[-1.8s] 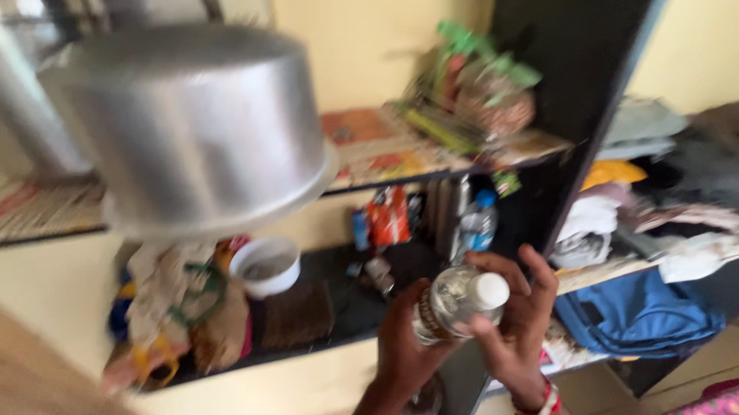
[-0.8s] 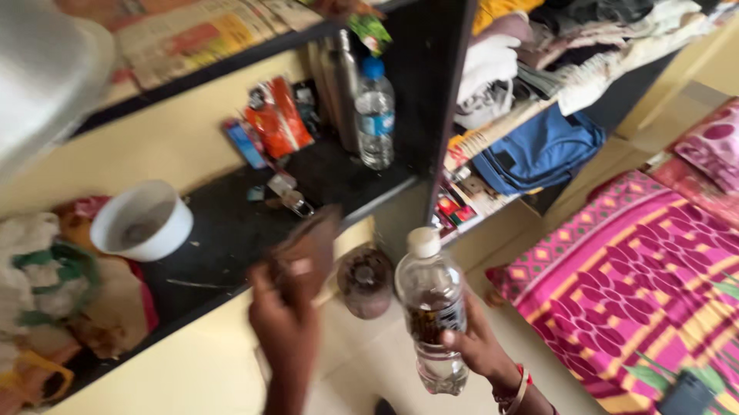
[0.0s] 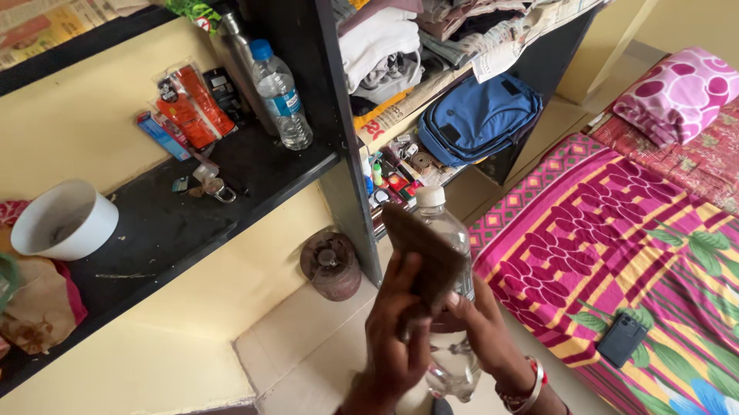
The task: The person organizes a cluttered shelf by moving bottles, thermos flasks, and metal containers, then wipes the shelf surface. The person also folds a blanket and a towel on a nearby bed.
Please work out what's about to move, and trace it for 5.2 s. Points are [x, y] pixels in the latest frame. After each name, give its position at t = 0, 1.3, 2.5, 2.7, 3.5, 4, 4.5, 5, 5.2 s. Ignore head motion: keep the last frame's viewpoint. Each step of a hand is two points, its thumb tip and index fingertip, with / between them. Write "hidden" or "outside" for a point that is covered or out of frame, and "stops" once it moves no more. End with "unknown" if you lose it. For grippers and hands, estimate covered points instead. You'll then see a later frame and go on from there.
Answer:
clear soda bottle with white cap: [445, 300] [427, 318] [462, 232] [422, 219] [160, 196] outside outside hidden hidden
brown checked cloth: [423, 259] [346, 259] [408, 295] [299, 273] [148, 234] [102, 234] stops
left hand: [423, 308]/[418, 298] [323, 225]/[342, 222] [399, 318]/[402, 316] [274, 266]/[277, 269] [138, 220]/[72, 218] [207, 238]/[181, 191] [219, 178]/[59, 125] [129, 21]/outside outside
right hand: [456, 300]/[459, 265] [415, 348]/[426, 284] [493, 216]/[436, 218] [458, 203]/[402, 206] [236, 198]/[244, 157] [221, 105]/[115, 120] [146, 19]/[134, 2] outside outside

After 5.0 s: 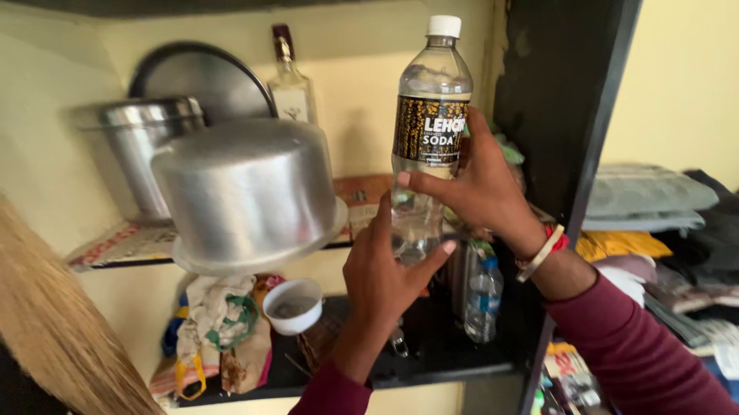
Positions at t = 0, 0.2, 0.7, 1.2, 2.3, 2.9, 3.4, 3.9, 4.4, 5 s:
clear soda bottle with white cap: [428, 144] [404, 107] [369, 90] [336, 106] [326, 109] [343, 126] stops
left hand: [450, 247]/[385, 193] [426, 209]/[368, 167] [390, 213]/[380, 195] [388, 214]/[379, 204] [386, 212]/[379, 211] [385, 211]/[379, 208] [400, 221]/[391, 222] [429, 351]/[415, 323] [420, 351]/[408, 336] [495, 323]/[464, 293]
right hand: [402, 179]/[438, 114] [380, 146]/[431, 74] [354, 119]/[403, 66] [328, 130]/[366, 88] [335, 167]/[358, 128] [353, 166]/[373, 140] [409, 161]/[412, 156] [491, 414]/[499, 395] outside outside

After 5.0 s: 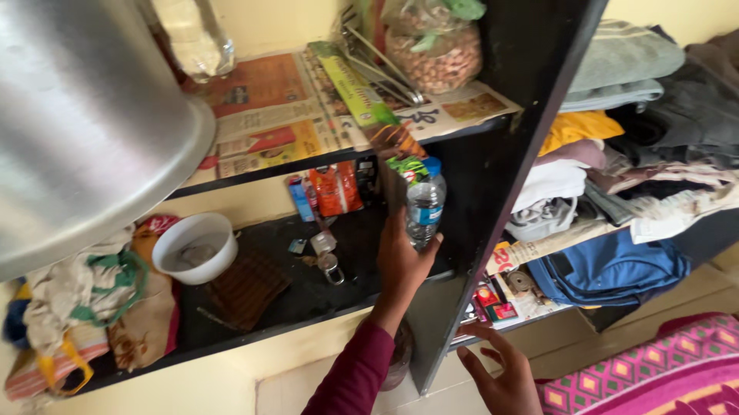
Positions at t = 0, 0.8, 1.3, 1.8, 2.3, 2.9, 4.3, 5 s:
small water bottle with blue cap: [424, 207] [379, 210] [364, 207] [368, 212] [358, 216] stops
steel bottle with black loop cap: [396, 190] [396, 190] [403, 201] [407, 204] [450, 230] [515, 191] outside outside
left hand: [439, 235]/[403, 206] [394, 233]/[355, 208] [381, 230]/[339, 207] [387, 238]/[339, 212] [455, 257]/[407, 215] [510, 285]/[444, 188] [299, 66]/outside [324, 94]/[254, 38]
right hand: [462, 351]/[462, 330] [436, 312]/[443, 284] [402, 174]/[418, 135] [398, 151]/[413, 134] [459, 220]/[497, 171] [588, 38]/outside outside outside

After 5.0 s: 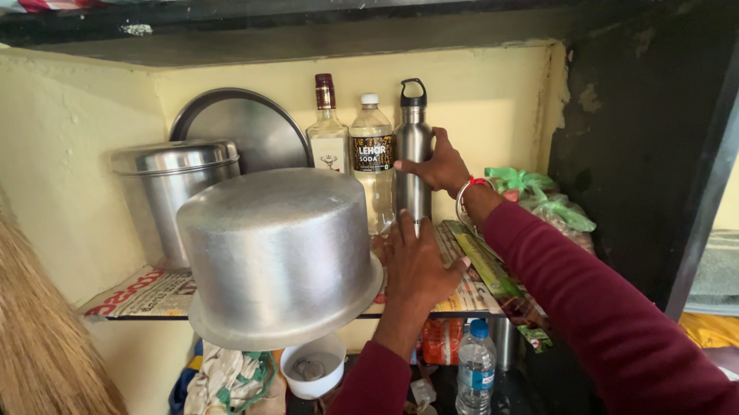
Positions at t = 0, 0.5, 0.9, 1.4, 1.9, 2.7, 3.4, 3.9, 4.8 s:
small water bottle with blue cap: [476, 371] [476, 371] [476, 371] [476, 371] [476, 371] [485, 359] [481, 365] [480, 363] [504, 355]
steel bottle with black loop cap: [413, 159] [414, 158] [414, 155] [414, 156] [420, 174] stops
tapered steel flask with steel cap: [505, 345] [505, 345] [505, 345] [505, 345] [505, 345] [505, 345] [500, 335] [522, 348] outside
left hand: [465, 263]/[421, 220] [466, 264]/[423, 224] [467, 263]/[425, 221] [466, 264]/[426, 220] [463, 244]/[426, 200] [508, 371]/[469, 319] [501, 376]/[454, 320] [501, 372]/[454, 319] [514, 330]/[503, 312]
right hand: [398, 165]/[434, 132] [401, 199]/[432, 158] [407, 208]/[433, 167] [406, 215]/[435, 180] [425, 196]/[444, 167] [519, 349]/[536, 329] [485, 330]/[492, 327] [501, 354]/[549, 332] outside

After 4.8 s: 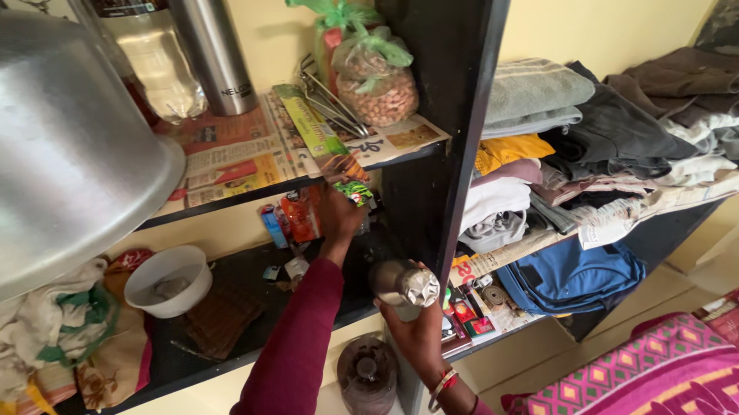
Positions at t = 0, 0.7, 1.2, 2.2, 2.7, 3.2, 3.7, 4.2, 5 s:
tapered steel flask with steel cap: [403, 284] [418, 279] [354, 46] outside outside outside outside outside outside
left hand: [366, 191]/[354, 176] [370, 228]/[365, 218] [270, 186]/[276, 168] [300, 110]/[287, 116] [323, 101]/[308, 108] [319, 110]/[313, 103] [287, 97]/[273, 78] [276, 101]/[244, 78] outside
right hand: [381, 301]/[411, 269] [396, 320]/[417, 266] [347, 133]/[362, 30] [245, 1]/outside [239, 16]/outside [258, 51]/outside [254, 45]/outside [268, 66]/outside [299, 64]/[303, 54]

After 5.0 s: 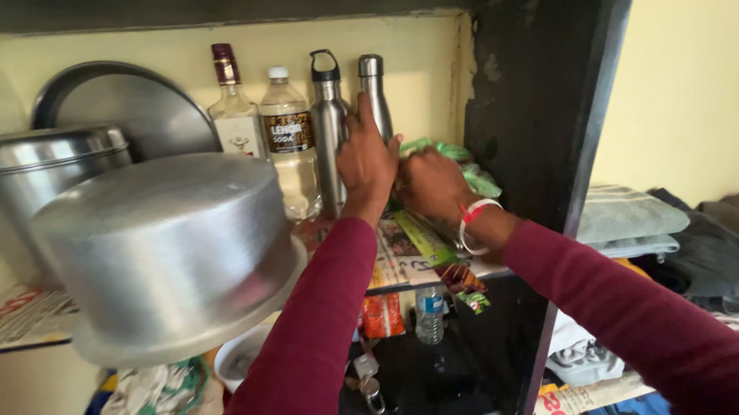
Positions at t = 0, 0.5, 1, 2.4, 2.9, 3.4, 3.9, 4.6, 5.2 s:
tapered steel flask with steel cap: [374, 121] [373, 122] [373, 127] [372, 128] [373, 128] [374, 129] [376, 132] [391, 190] [391, 190]
long green incense packet: [434, 250] [425, 233] [423, 241] [420, 241] [419, 241] [427, 252] stops
left hand: [397, 138]/[359, 92] [384, 148]/[370, 83] [386, 150]/[372, 91] [379, 163]/[380, 110] [394, 170]/[377, 107] [371, 174]/[388, 110] [389, 183]/[382, 110] outside/[409, 395] [399, 397]/[378, 373]
right hand: [403, 190]/[406, 183] [447, 298]/[431, 267] [475, 324]/[453, 298] [430, 310]/[418, 282] [418, 329]/[423, 273] [427, 328]/[430, 276] [436, 337]/[442, 272] [449, 410]/[453, 378] [420, 388]/[425, 362]

